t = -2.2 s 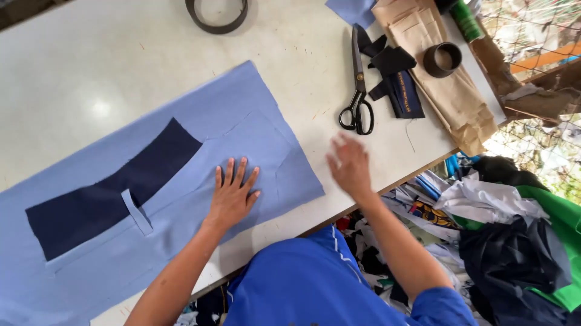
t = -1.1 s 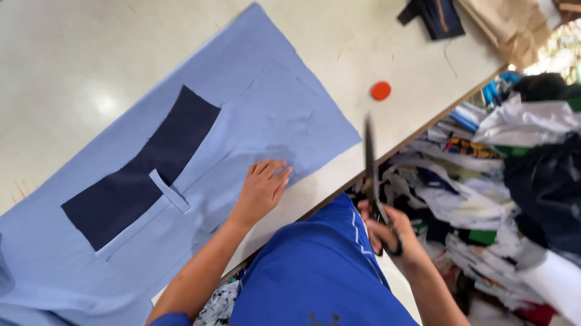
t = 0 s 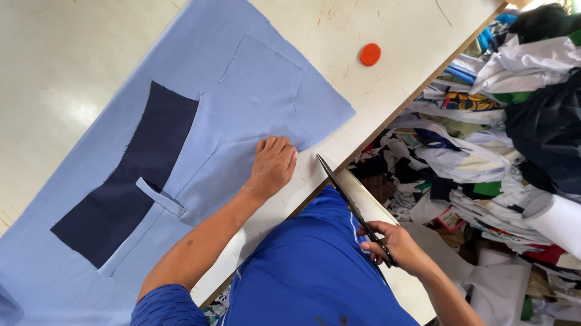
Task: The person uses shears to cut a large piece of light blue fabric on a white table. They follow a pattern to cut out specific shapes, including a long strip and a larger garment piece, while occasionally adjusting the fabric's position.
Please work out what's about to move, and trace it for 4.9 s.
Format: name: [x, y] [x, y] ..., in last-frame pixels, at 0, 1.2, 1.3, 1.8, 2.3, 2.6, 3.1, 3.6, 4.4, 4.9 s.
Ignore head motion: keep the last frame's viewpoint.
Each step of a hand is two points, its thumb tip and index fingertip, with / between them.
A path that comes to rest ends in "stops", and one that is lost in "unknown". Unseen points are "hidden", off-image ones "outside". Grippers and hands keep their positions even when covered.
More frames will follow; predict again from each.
black tailor's shears: [355, 212] [329, 183] [326, 177] [319, 167] [315, 166] [313, 168] [285, 155] [272, 152] [272, 130] [281, 117]
left hand: [293, 153]/[291, 157] [288, 145]/[287, 139] [288, 144]/[287, 139] [288, 145]/[286, 139] [282, 117]/[285, 109] [279, 114]/[283, 105] [277, 111]/[283, 101] stops
right hand: [360, 244]/[358, 234] [331, 216]/[334, 210] [327, 209]/[330, 204] [316, 196]/[320, 194] [313, 194]/[318, 195] [309, 196]/[314, 198] [272, 177]/[275, 185] [257, 166]/[255, 182] [258, 139]/[258, 160] [272, 128]/[269, 146]

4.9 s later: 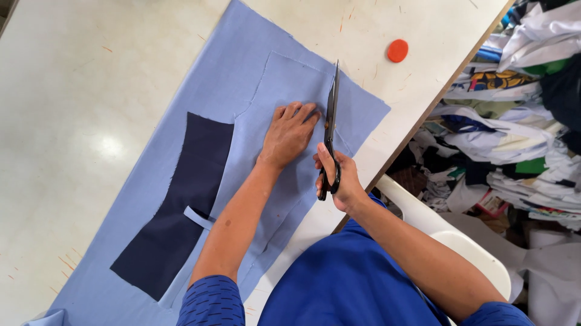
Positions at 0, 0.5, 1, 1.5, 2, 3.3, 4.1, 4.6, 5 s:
black tailor's shears: [330, 131] [401, 117] [387, 91] [383, 86] [381, 85] [445, 85] [417, 105] [398, 114] [385, 126]
small light blue fabric offcut: [361, 113] [367, 106] [399, 96] stops
left hand: [312, 123]/[317, 115] [316, 122]/[320, 114] [327, 94]/[326, 90] [325, 91]/[323, 88] [324, 92]/[322, 89] [381, 114]/[378, 106] [365, 159]/[356, 162] [358, 163]/[358, 163] [357, 170]/[359, 168]
right hand: [320, 143]/[315, 160] [406, 136]/[409, 150] [413, 117]/[408, 112] [407, 107]/[406, 105] [401, 111]/[401, 102] [470, 112]/[463, 111] [456, 93]/[454, 94] [434, 108]/[424, 105] [422, 122]/[412, 119]

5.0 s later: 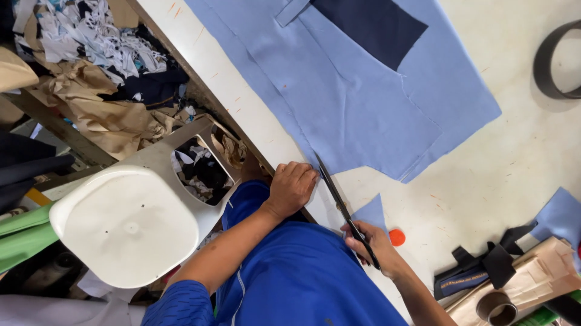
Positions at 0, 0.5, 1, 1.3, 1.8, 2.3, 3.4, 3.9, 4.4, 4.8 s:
black tailor's shears: [342, 207] [331, 184] [322, 168] [316, 153] [300, 122] [285, 100] [227, 27] [219, 17] [215, 17] outside
long light blue fabric strip: hidden hidden hidden [291, 149] [282, 134] [265, 117] [256, 95] [209, 32] stops
left hand: [315, 173]/[315, 175] [313, 172]/[312, 176] [311, 178]/[312, 171] [284, 135]/[287, 126] [285, 133]/[286, 127] [281, 129]/[283, 126] [282, 144]/[285, 139] [270, 134]/[277, 128] outside outside
right hand: [344, 238]/[341, 231] [333, 213]/[335, 218] [324, 196]/[325, 197] [318, 181]/[317, 182] [303, 148]/[305, 151] [286, 125]/[289, 130] [228, 54]/[249, 64] [222, 38]/[241, 55] [210, 45]/[227, 53] [201, 26]/[212, 36]

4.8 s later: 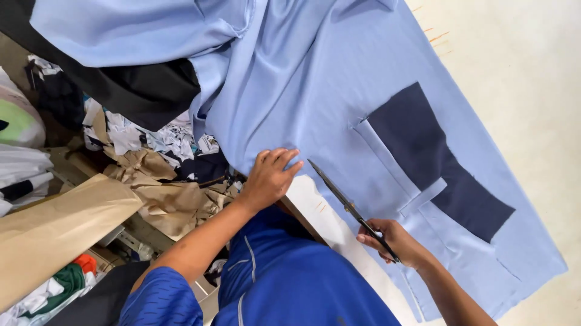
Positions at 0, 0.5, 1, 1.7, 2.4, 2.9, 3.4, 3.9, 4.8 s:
black tailor's shears: [350, 208] [348, 211] [289, 229] [274, 185] [287, 174] [286, 177] [272, 261] outside outside
large light blue fabric: [322, 91] [322, 91] [316, 75] [328, 63] [328, 63] [328, 63] [347, 60] [405, 123] [526, 270]
long light blue fabric strip: [395, 276] [395, 276] [395, 276] [395, 276] [395, 276] [395, 276] [395, 276] [374, 264] [358, 136]
left hand: [293, 170]/[300, 165] [294, 169]/[302, 161] [296, 147]/[303, 143] [293, 144]/[303, 142] [292, 148]/[298, 144] [294, 148]/[299, 145] [290, 151]/[298, 147] [314, 207]/[316, 211] [446, 217]/[445, 211]
right hand: [357, 239]/[359, 239] [352, 244]/[352, 239] [275, 256]/[269, 252] [244, 193]/[248, 196] [259, 181]/[258, 184] [261, 185]/[256, 188] [246, 279]/[242, 268] outside/[355, 319] outside

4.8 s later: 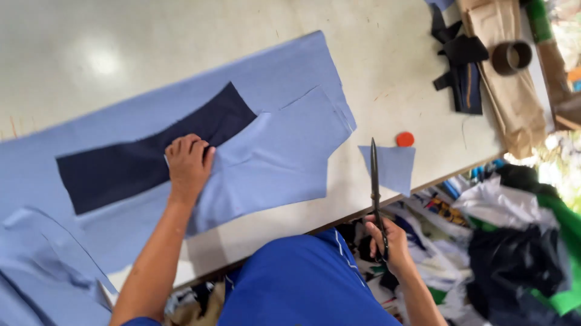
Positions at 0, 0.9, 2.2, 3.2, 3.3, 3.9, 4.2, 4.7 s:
black tailor's shears: [376, 201] [396, 181] [393, 132] [387, 149] [389, 144] [405, 116] [411, 88] [383, 77]
blue and navy garment pattern piece: [213, 163] [188, 78] [231, 62] stops
left hand: [213, 147]/[206, 147] [212, 26]/[201, 21] outside [233, 210]/[228, 201] [302, 184]/[300, 172] [345, 141]/[345, 134] [349, 143]/[348, 135] [356, 138]/[353, 129]
right hand: [368, 223]/[365, 222] [398, 203]/[391, 202] [404, 155]/[398, 158] [397, 171]/[393, 170] [403, 167]/[397, 166] [438, 126]/[427, 128] [444, 93]/[433, 98] [420, 75]/[405, 76]

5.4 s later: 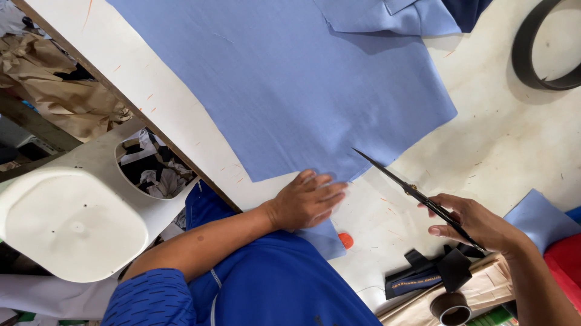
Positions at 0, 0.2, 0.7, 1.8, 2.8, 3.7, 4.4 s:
black tailor's shears: [411, 190] [415, 192] [410, 189] [384, 172] [360, 159] [324, 153] [295, 140]
left hand: [332, 205]/[342, 197] [336, 234]/[346, 225] [339, 212]/[347, 202] [339, 209]/[338, 201] [335, 209]/[332, 204] [291, 189]/[293, 181] [275, 179]/[278, 172]
right hand: [428, 230]/[424, 216] [432, 232]/[425, 217] [426, 230]/[422, 215] [401, 213]/[400, 195] [373, 193]/[375, 188] [332, 191]/[338, 191] [295, 176]/[302, 173]

